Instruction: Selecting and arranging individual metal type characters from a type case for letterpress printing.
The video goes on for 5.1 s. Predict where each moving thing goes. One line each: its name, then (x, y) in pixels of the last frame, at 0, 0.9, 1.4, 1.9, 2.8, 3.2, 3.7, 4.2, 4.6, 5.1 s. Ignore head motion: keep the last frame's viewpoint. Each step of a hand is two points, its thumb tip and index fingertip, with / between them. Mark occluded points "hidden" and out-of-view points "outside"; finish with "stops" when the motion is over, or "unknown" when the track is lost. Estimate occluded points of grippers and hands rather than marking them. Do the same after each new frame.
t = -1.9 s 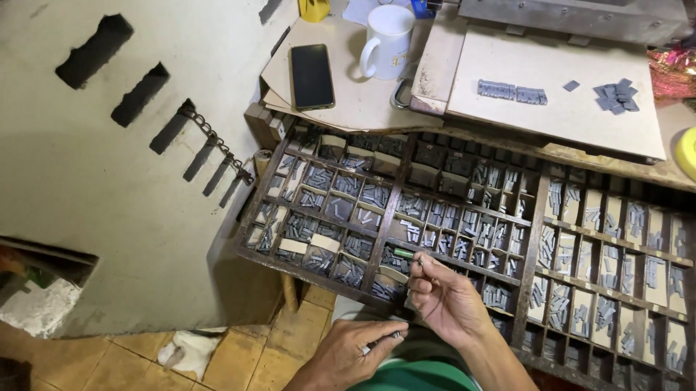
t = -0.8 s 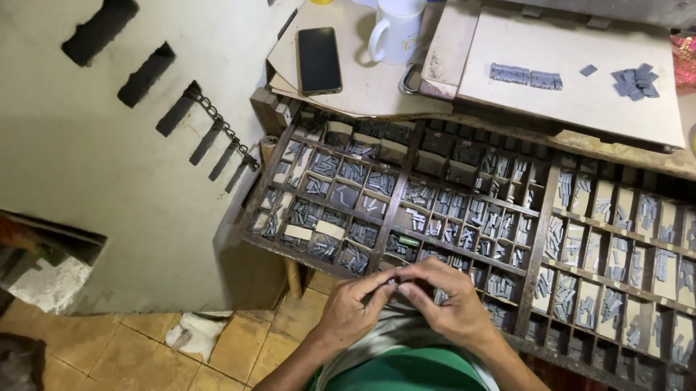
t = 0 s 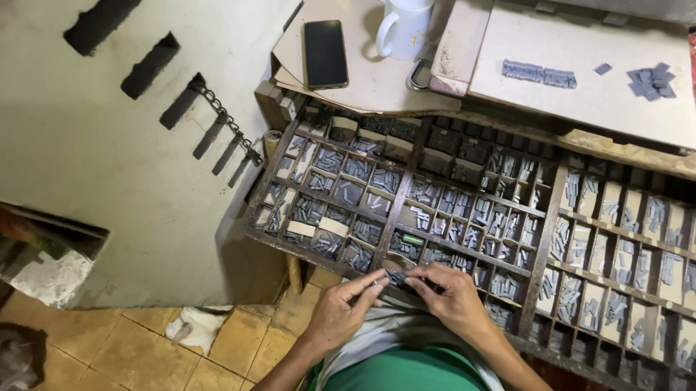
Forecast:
short row of metal type: (396, 278) (395, 281) (391, 289) (393, 289) (387, 318) (380, 313) (388, 291) hidden hidden hidden
left hand: (378, 289)/(384, 271) (388, 288)/(393, 265) (386, 295)/(397, 269) (389, 296)/(399, 270) (412, 317)/(415, 305) (405, 313)/(405, 294) (396, 298)/(394, 281) (385, 284)/(385, 267) (377, 262)/(379, 251) (381, 265)/(382, 249)
right hand: (411, 285)/(405, 273) (406, 274)/(395, 267) (394, 298)/(390, 280) (395, 297)/(391, 282) (385, 268)/(385, 240) (336, 245)/(330, 220) (409, 273)/(398, 269) (386, 248)/(382, 246) (370, 194)/(362, 190) (566, 72)/(563, 63)

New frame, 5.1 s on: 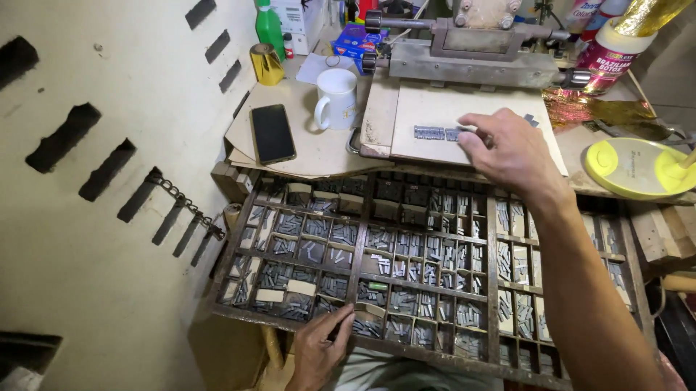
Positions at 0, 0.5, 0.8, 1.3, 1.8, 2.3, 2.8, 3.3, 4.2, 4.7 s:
line of grey metal type: (457, 135) (467, 139) (471, 139) (422, 279) (415, 326) (411, 330) (407, 330) (381, 332) (374, 331) (383, 334)
left hand: (352, 320)/(350, 304) (354, 320)/(353, 304) (387, 290)/(387, 274) (408, 283)/(414, 263) (403, 330)/(412, 313) (413, 340)/(415, 320) (409, 337)/(412, 322) (386, 335)/(393, 330) (379, 334)/(387, 330) (390, 341)/(393, 325)
right hand: (462, 133)/(460, 125) (461, 147)/(462, 115) (471, 150)/(477, 136) (424, 292)/(429, 286) (417, 335)/(416, 323) (418, 339)/(413, 327) (417, 334)/(413, 328) (387, 225)/(388, 218) (443, 308)/(440, 295) (454, 294)/(461, 275)

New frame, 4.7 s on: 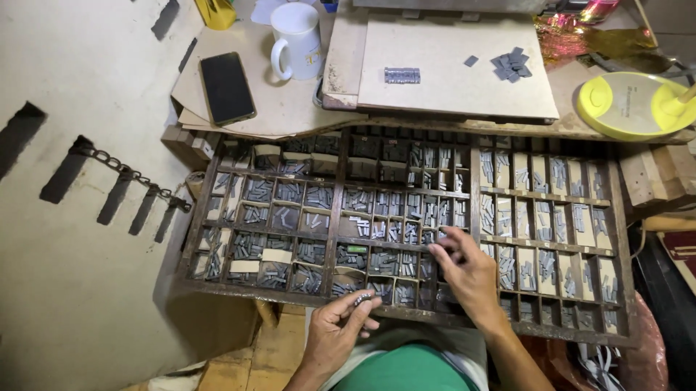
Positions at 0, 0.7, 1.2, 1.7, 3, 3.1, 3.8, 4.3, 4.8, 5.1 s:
line of grey metal type: (363, 299) (384, 308) (355, 299) (330, 299) (367, 304) (371, 304) (382, 313) (365, 307) (363, 307) (369, 313)
left hand: (369, 306)/(373, 290) (380, 314)/(383, 294) (362, 305)/(365, 290) (335, 302)/(342, 294) (373, 312)/(377, 294) (376, 311)/(380, 293) (378, 319)/(383, 297) (373, 311)/(380, 299) (371, 310)/(378, 300) (377, 315)/(385, 305)
right hand: (435, 253)/(443, 233) (386, 316)/(380, 299) (373, 272)/(369, 270) (306, 247)/(303, 245) (433, 248)/(428, 236) (425, 270)/(418, 260) (386, 317)/(380, 311) (424, 253)/(431, 228) (423, 277)/(438, 248) (412, 283)/(418, 261)

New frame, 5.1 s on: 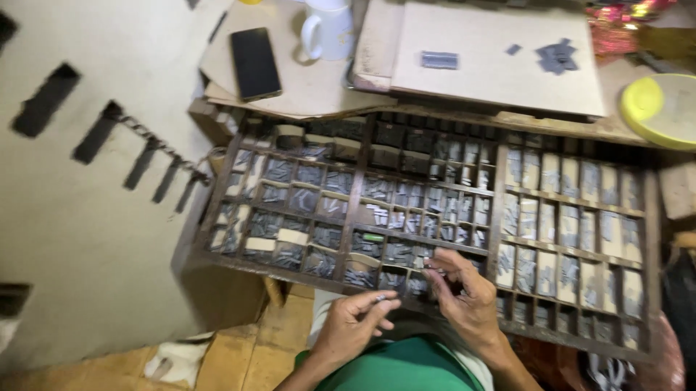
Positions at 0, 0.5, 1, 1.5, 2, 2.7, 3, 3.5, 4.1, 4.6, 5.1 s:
line of grey metal type: (382, 300) (383, 340) (349, 315) (351, 278) (370, 291) (370, 295) (373, 294) (374, 293) (385, 284) (390, 281) (394, 283)
left hand: (390, 302)/(398, 293) (394, 340)/(406, 325) (360, 315)/(368, 294) (354, 284)/(360, 266) (370, 298)/(375, 277) (375, 298)/(383, 277) (375, 299)/(382, 278) (377, 297)/(383, 278) (385, 294)/(388, 269) (385, 299)/(387, 273) (386, 302)/(390, 275)
right hand: (429, 275)/(437, 253) (293, 246)/(291, 247) (262, 180)/(255, 177) (366, 247)/(358, 244) (377, 298)/(368, 281) (404, 229)/(404, 214) (409, 236)/(419, 213) (418, 262)/(433, 237) (401, 274)/(406, 252) (398, 283)/(418, 244) (404, 284)/(424, 247)

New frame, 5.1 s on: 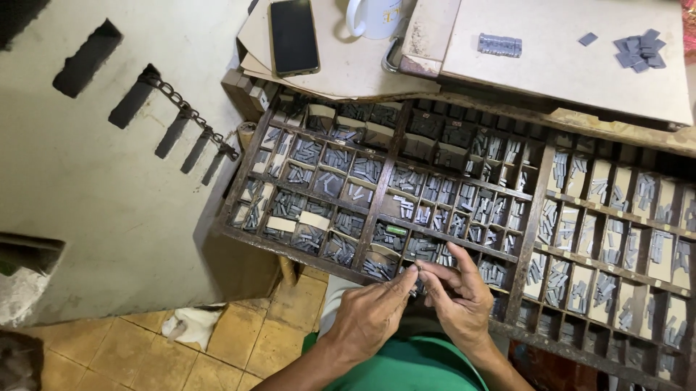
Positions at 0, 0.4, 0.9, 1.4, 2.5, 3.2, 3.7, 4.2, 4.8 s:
line of grey metal type: (415, 276) (417, 276) (368, 262) (368, 263) (364, 296) hidden hidden hidden hidden
left hand: (404, 294)/(413, 268) (403, 294)/(413, 269) (371, 270)/(375, 244) (371, 271)/(375, 244) (377, 294)/(381, 287) (267, 228)/(273, 222) (266, 230)/(267, 232) (274, 212)/(269, 218) (276, 217)/(274, 194)
right hand: (425, 278)/(450, 243) (424, 280)/(446, 247) (350, 201)/(349, 208) (385, 227)/(376, 221) (297, 235)/(294, 237) (324, 191)/(318, 185) (291, 227)/(291, 225) (291, 218)/(290, 215) (467, 115)/(456, 100)

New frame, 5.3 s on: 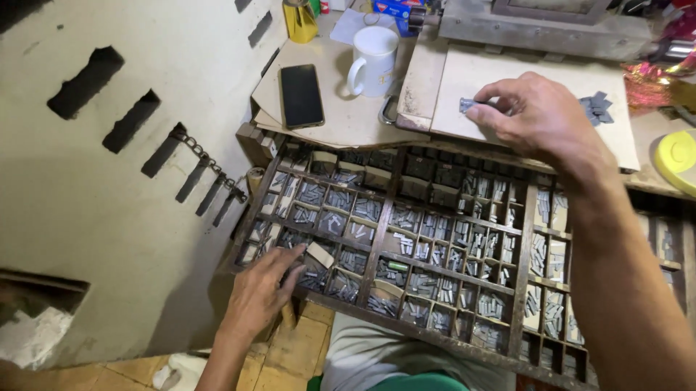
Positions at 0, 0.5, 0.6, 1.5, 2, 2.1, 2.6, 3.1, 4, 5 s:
longer line of grey metal type: (481, 106) (500, 109) (495, 114) (419, 308) (414, 310) (415, 309) (381, 306) (407, 314) (373, 305) (376, 302)
left hand: (298, 270)/(304, 245) (340, 260)/(343, 232) (380, 246)/(379, 215) (415, 315)/(419, 295) (416, 316)/(420, 300) (413, 314)/(419, 302) (385, 313)/(390, 299) (399, 320)/(405, 302) (369, 313)/(373, 296) (376, 310)/(377, 293)
right hand: (467, 112)/(473, 110) (496, 125)/(505, 110) (495, 132)/(506, 127) (427, 316)/(423, 298) (425, 317)/(423, 306) (427, 315)/(424, 309) (480, 277)/(486, 260) (420, 324)/(415, 303) (391, 308)/(387, 299) (386, 305)/(377, 293)

